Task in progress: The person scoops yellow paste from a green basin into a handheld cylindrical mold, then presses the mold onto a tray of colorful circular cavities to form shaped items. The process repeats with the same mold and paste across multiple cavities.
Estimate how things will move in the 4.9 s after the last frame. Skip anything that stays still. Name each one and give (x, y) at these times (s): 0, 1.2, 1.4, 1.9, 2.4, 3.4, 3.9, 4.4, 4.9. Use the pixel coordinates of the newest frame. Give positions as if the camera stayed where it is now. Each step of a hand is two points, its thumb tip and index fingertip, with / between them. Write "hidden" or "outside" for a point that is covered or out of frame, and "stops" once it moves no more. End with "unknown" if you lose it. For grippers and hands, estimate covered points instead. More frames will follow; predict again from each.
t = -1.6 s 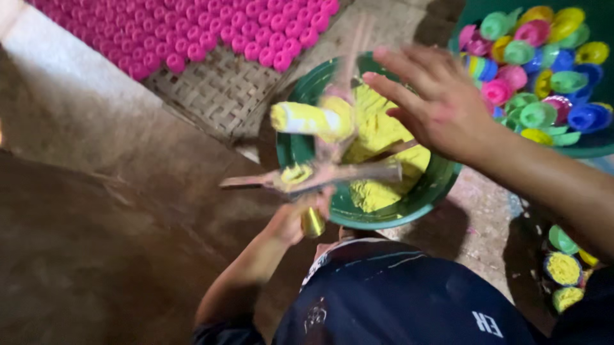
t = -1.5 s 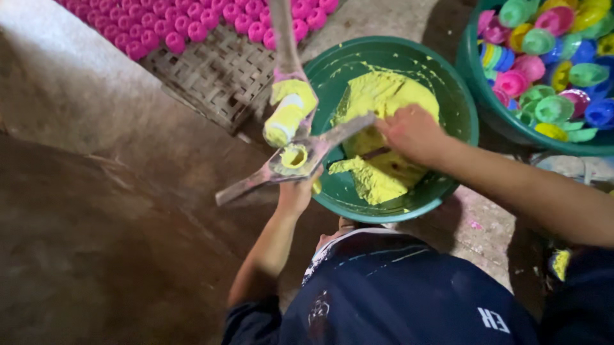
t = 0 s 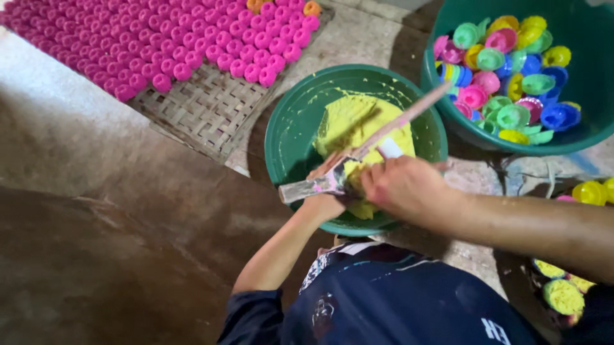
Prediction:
wooden hand press with brass cylinder and plunger: (343, 174) (319, 143) (346, 159) (340, 171) (298, 152) (309, 161) (302, 152) (314, 151) (313, 167)
flat wooden spatula: (363, 172) (373, 170) (374, 162) (372, 170) (355, 152) (385, 114) (376, 129) (367, 154) (383, 157)
left hand: (366, 194)/(354, 153) (322, 142)/(309, 112) (353, 169)/(342, 133) (347, 180)/(342, 150) (322, 154)/(314, 137) (309, 187)/(315, 166) (318, 173)/(320, 151) (330, 181)/(338, 157) (311, 195)/(313, 168)
right hand: (389, 181)/(385, 171) (393, 183)/(381, 169) (389, 176)/(384, 171) (414, 186)/(404, 175) (387, 172)/(373, 153) (422, 131)/(406, 110) (385, 145)/(379, 126) (378, 158)/(371, 157) (408, 174)/(391, 167)

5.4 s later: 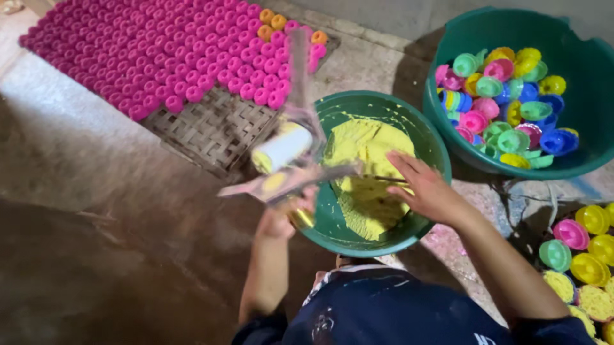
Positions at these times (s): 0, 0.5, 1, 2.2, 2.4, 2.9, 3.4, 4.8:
wooden hand press with brass cylinder and plunger: (283, 172) (451, 249) outside outside outside outside outside outside
flat wooden spatula: (382, 178) (374, 157) stops
round dark tray of colorful cups: (583, 264) (583, 264) (583, 264) outside outside outside stops
small pink fluted cup: hidden hidden hidden (588, 300) (588, 300) (578, 300) (578, 302) (566, 289)
left hand: (302, 203)/(309, 184) (458, 280)/(468, 242) outside (532, 198)/(539, 197) (542, 197)/(543, 194) (556, 316)/(566, 308) (553, 312)/(564, 307) outside
right hand: (391, 187)/(391, 150) (555, 288)/(556, 238) outside outside outside outside outside outside

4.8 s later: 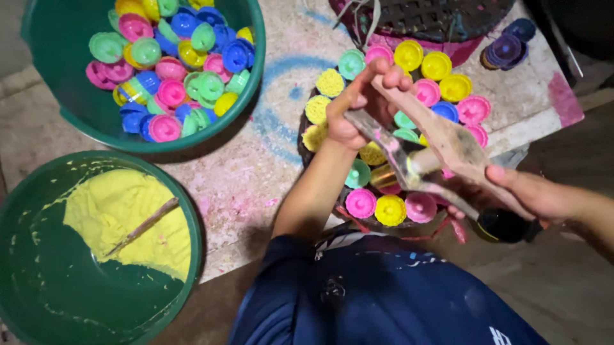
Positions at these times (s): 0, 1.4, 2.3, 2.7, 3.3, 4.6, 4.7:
wooden hand press with brass cylinder and plunger: (422, 161) (454, 107) (387, 146) (380, 146) (389, 136) (386, 175) (388, 172)
left hand: (357, 97)/(384, 69) (371, 154)/(376, 118) (304, 103)/(319, 100) (295, 96)/(314, 98) (306, 86)/(323, 87) (287, 120)/(326, 107) (283, 122)/(319, 117)
right hand: (486, 171)/(445, 191) (509, 141)/(458, 137) (426, 155)/(428, 184) (419, 158)/(415, 182) (421, 148)/(423, 177) (434, 159)/(427, 198) (429, 157)/(426, 196)

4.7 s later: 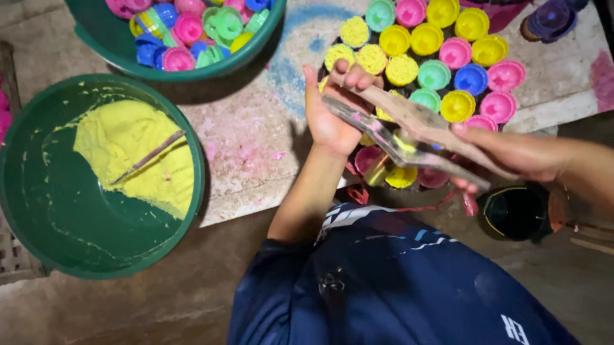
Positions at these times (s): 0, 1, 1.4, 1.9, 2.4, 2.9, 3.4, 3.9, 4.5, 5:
wooden hand press with brass cylinder and plunger: (408, 139) (391, 127) (388, 127) (389, 118) (407, 103) (415, 140) outside outside (16, 284) (14, 288)
flat wooden spatula: (150, 157) (150, 157) (150, 157) (150, 157) (150, 157) (150, 157) (150, 157) (150, 157) (116, 152) (132, 147)
left hand: (305, 71)/(343, 69) (297, 88)/(317, 98) (293, 87)/(315, 97) (302, 76)/(321, 84) (344, 152)/(345, 130) (387, 251)/(407, 231) outside outside/(49, 336) (48, 268)/outside (35, 273)/outside
right hand: (455, 129)/(445, 172) (427, 128)/(443, 152) (423, 127)/(439, 152) (435, 120)/(444, 135) (464, 118)/(457, 141) (484, 200)/(459, 166) outside (111, 314)/(94, 315) (119, 155)/(106, 154) (138, 170)/(111, 175)

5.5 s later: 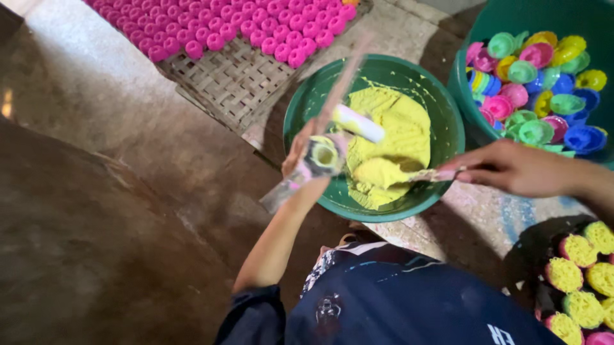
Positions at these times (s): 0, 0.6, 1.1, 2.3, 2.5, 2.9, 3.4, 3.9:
wooden hand press with brass cylinder and plunger: (324, 151) (349, 161) (339, 153) (339, 158) (350, 159) (340, 154) (320, 126) (294, 105)
flat wooden spatula: (422, 176) (396, 172) (397, 165) (388, 168) (397, 160) (386, 165) (356, 172) (372, 145)
left hand: (343, 148)/(329, 119) (362, 173)/(362, 152) (354, 160)/(343, 133) (353, 167)/(350, 137) (357, 169)/(351, 123) (349, 160)/(345, 127) (340, 133)/(323, 101) (320, 109)/(295, 88)
right hand: (457, 180)/(436, 175) (440, 184)/(428, 175) (452, 181)/(436, 169) (436, 184)/(422, 168) (453, 182)/(437, 171) (426, 185)/(410, 168) (392, 191)/(379, 168) (397, 170)/(386, 151)

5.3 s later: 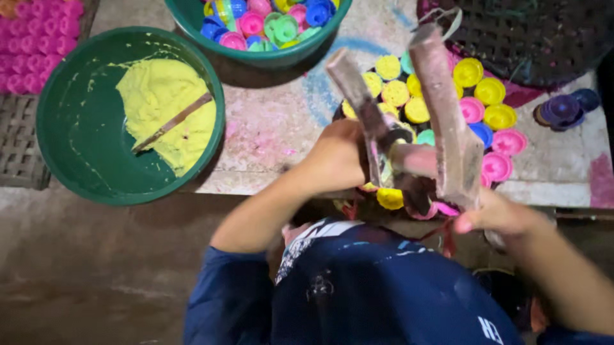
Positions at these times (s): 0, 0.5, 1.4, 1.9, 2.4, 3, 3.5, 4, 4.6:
wooden hand press with brass cylinder and plunger: (417, 158) outside (478, 112) (467, 117) (405, 137) (382, 110) (382, 112) (385, 107) (392, 108)
left hand: (374, 174)/(382, 133) (351, 155)/(345, 131) (370, 139)/(372, 133) (361, 147)/(363, 146) (338, 61)/(384, 40) (314, 70)/(327, 64) (317, 67)/(330, 64) (319, 58)/(333, 56) (330, 71)/(354, 71)
right hand: (454, 227)/(441, 158) (589, 224)/(559, 159) (524, 162)/(467, 139) (511, 168)/(461, 144) (461, 144)/(421, 175) (415, 123)/(416, 156) (415, 125)/(418, 160) (415, 120)/(415, 152) (431, 119)/(421, 144)

